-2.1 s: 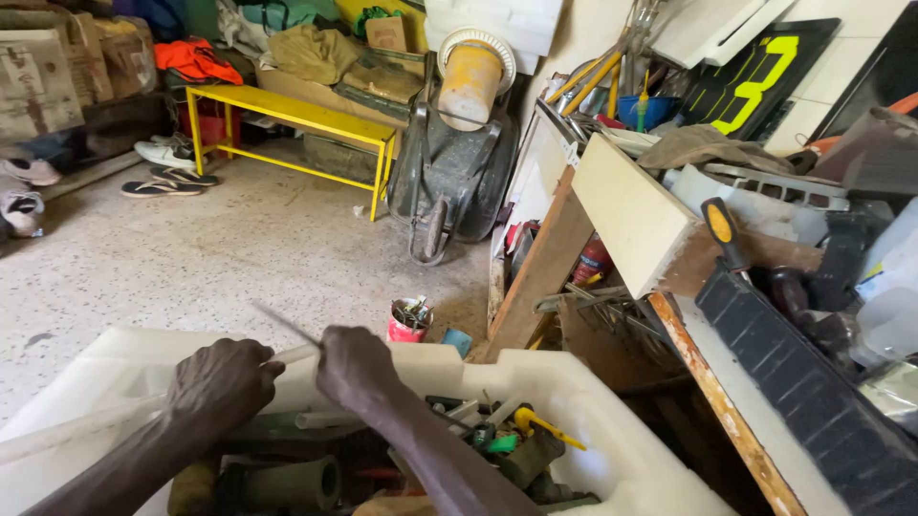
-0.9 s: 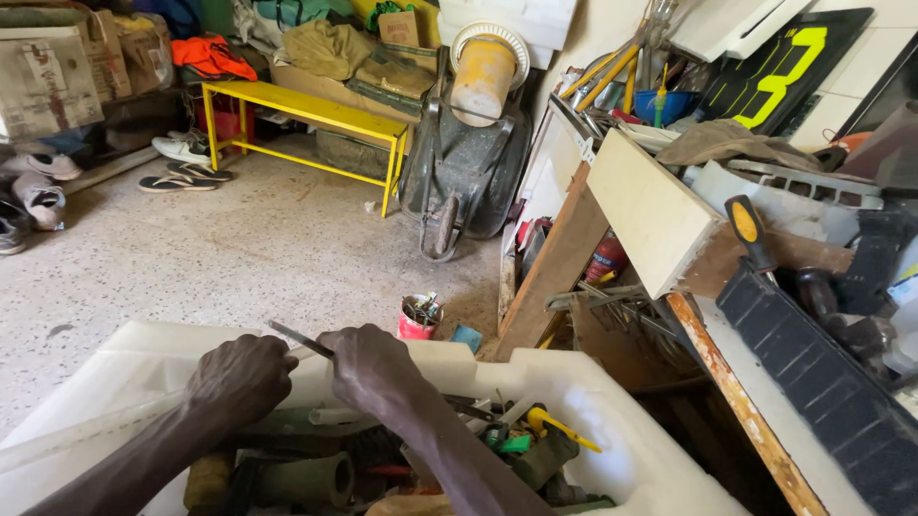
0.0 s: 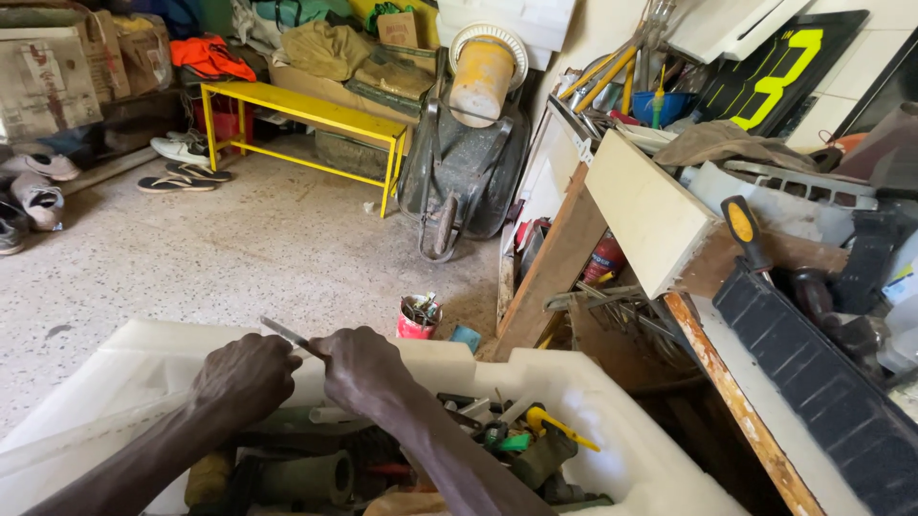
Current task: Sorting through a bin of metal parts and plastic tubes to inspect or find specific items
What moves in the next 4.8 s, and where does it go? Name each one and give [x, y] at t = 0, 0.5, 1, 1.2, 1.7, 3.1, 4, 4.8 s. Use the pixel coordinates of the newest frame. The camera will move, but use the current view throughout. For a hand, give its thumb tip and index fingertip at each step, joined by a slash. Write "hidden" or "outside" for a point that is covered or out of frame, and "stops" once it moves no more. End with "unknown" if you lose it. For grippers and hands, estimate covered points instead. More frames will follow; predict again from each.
left hand: [290, 365]/[281, 373] [285, 371]/[285, 373] [274, 375]/[281, 379] [289, 365]/[287, 367] [295, 367]/[288, 367] [288, 365]/[284, 373] [305, 370]/[291, 371] [305, 374]/[301, 373]
right hand: [346, 371]/[308, 350] [328, 358]/[323, 363] [326, 371]/[311, 361] [329, 384]/[316, 372] [332, 387]/[325, 382] [329, 363]/[315, 368] [326, 414]/[343, 404] [317, 372]/[319, 368]

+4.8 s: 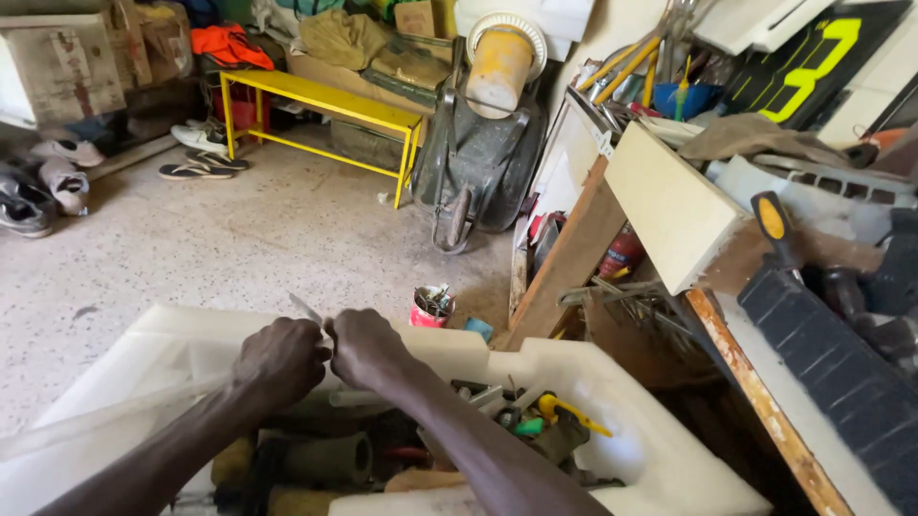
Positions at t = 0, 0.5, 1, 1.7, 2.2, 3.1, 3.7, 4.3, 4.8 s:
long translucent plastic tube: [184, 391] [189, 393] [190, 386] [191, 388] [194, 389] [196, 387] stops
right hand: [335, 357]/[337, 354] [333, 361]/[336, 363] [336, 365]/[321, 344] [346, 375]/[341, 364] [335, 368]/[339, 361] [348, 365]/[346, 367] stops

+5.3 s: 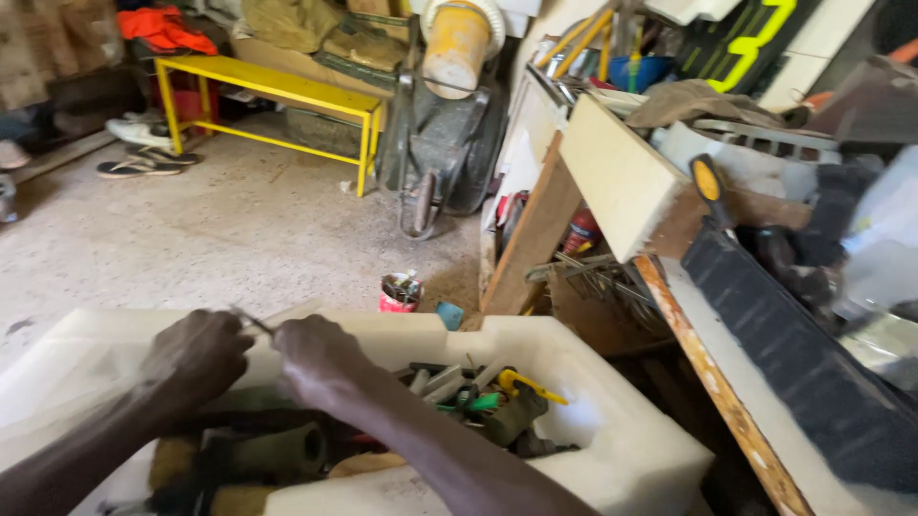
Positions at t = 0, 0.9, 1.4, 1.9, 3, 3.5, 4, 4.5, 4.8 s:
thin metal hacksaw blade: [255, 321] [270, 324] [270, 324] [258, 319] [275, 332] [268, 327] [265, 325] [258, 311] [266, 328]
left hand: [240, 350]/[244, 348] [266, 346]/[256, 354] [257, 344]/[253, 360] [253, 340]/[245, 349] [258, 348]/[252, 357] [253, 349]/[258, 355] [259, 349]/[264, 356] [267, 364]/[273, 365] [249, 351]/[259, 356]
right hand: [294, 367]/[288, 365] [293, 392]/[304, 375] [316, 383]/[307, 377] [291, 368]/[280, 354] [327, 365]/[294, 356] [302, 385]/[292, 370] [292, 371]/[290, 366] [294, 361]/[294, 362] [310, 380]/[298, 383]

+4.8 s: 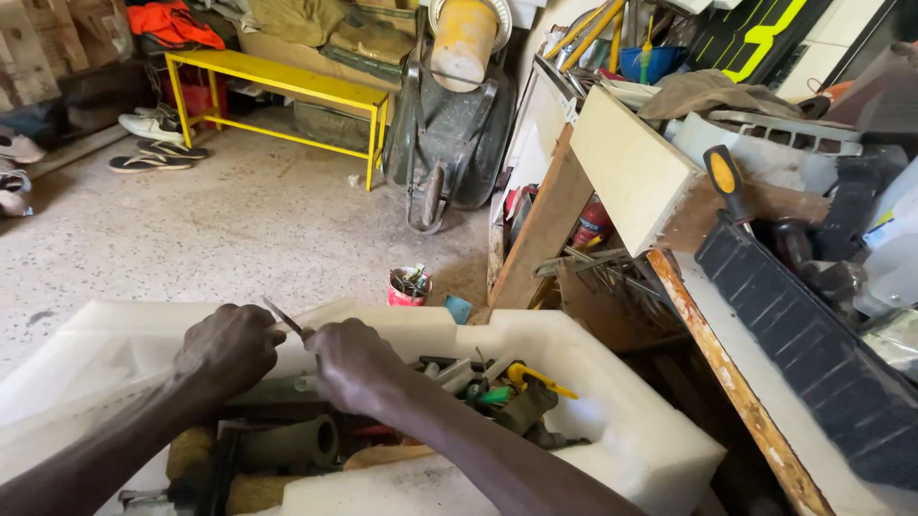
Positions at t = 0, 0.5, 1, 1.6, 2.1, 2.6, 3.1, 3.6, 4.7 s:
left hand: [270, 342]/[280, 347] [280, 341]/[286, 351] [283, 339]/[287, 349] [286, 337]/[287, 348] [288, 334]/[290, 349] [287, 338]/[277, 351] [269, 341]/[274, 346] [283, 337]/[276, 348] [277, 337]/[271, 347]
right hand: [328, 370]/[317, 374] [330, 376]/[329, 378] [343, 371]/[340, 376] [332, 370]/[327, 367] [336, 368]/[334, 374] [342, 368]/[329, 380] [327, 373]/[323, 373] [311, 379]/[314, 359] [297, 390]/[319, 369]

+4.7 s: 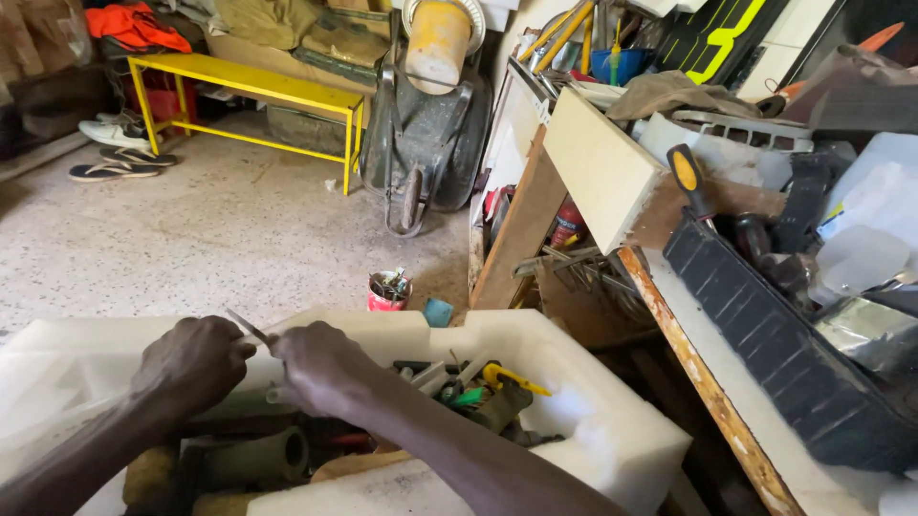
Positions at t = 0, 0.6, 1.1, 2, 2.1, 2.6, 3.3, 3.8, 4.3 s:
thin metal hacksaw blade: [252, 330] [257, 331] [258, 330] [236, 320] [244, 326] [246, 322] [268, 340] stops
long translucent plastic tube: [118, 400] [118, 397] [122, 402] [110, 405] [108, 401] [115, 401] [103, 409] stops
left hand: [245, 348]/[239, 359] [253, 347]/[244, 361] [246, 348]/[247, 359] [244, 351]/[246, 363] [239, 346]/[242, 361] [241, 358]/[244, 358] [247, 356]/[216, 372] [241, 356]/[227, 365] [245, 357]/[233, 372]
right hand: [267, 401]/[290, 379] [303, 366]/[281, 359] [299, 372]/[296, 372] [270, 369]/[272, 365] [280, 368]/[280, 375] [286, 366]/[287, 363] [358, 400]/[310, 364] [325, 366]/[321, 376] [331, 381]/[328, 381]

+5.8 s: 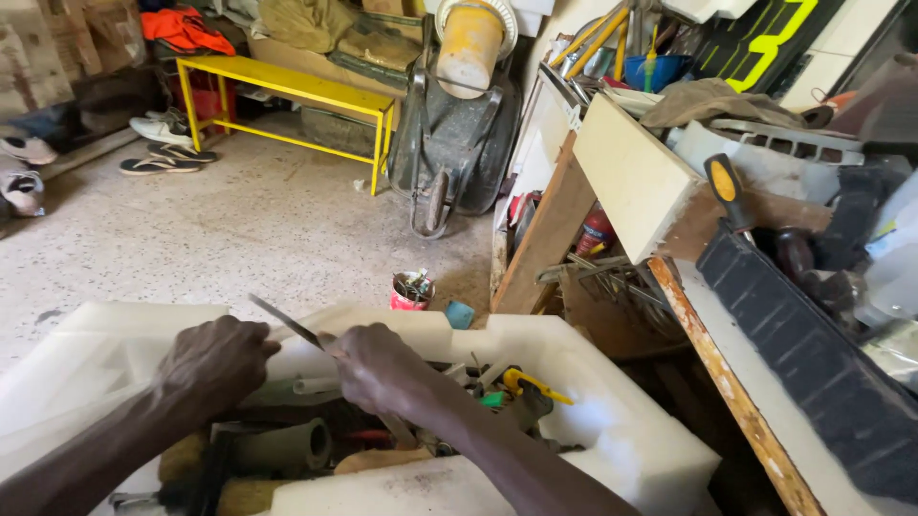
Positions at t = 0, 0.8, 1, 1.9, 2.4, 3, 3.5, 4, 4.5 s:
left hand: [277, 347]/[257, 359] [284, 348]/[277, 362] [267, 349]/[259, 361] [279, 348]/[271, 363] [279, 339]/[266, 355] [278, 346]/[268, 358] [274, 340]/[274, 346] [279, 342]/[260, 359] [277, 349]/[269, 361]
right hand: [359, 380]/[330, 336] [337, 371]/[331, 364] [337, 368]/[334, 358] [338, 369]/[331, 358] [354, 358]/[317, 333] [348, 369]/[318, 351] [342, 386]/[335, 380] [381, 388]/[329, 350] [319, 376]/[321, 367]

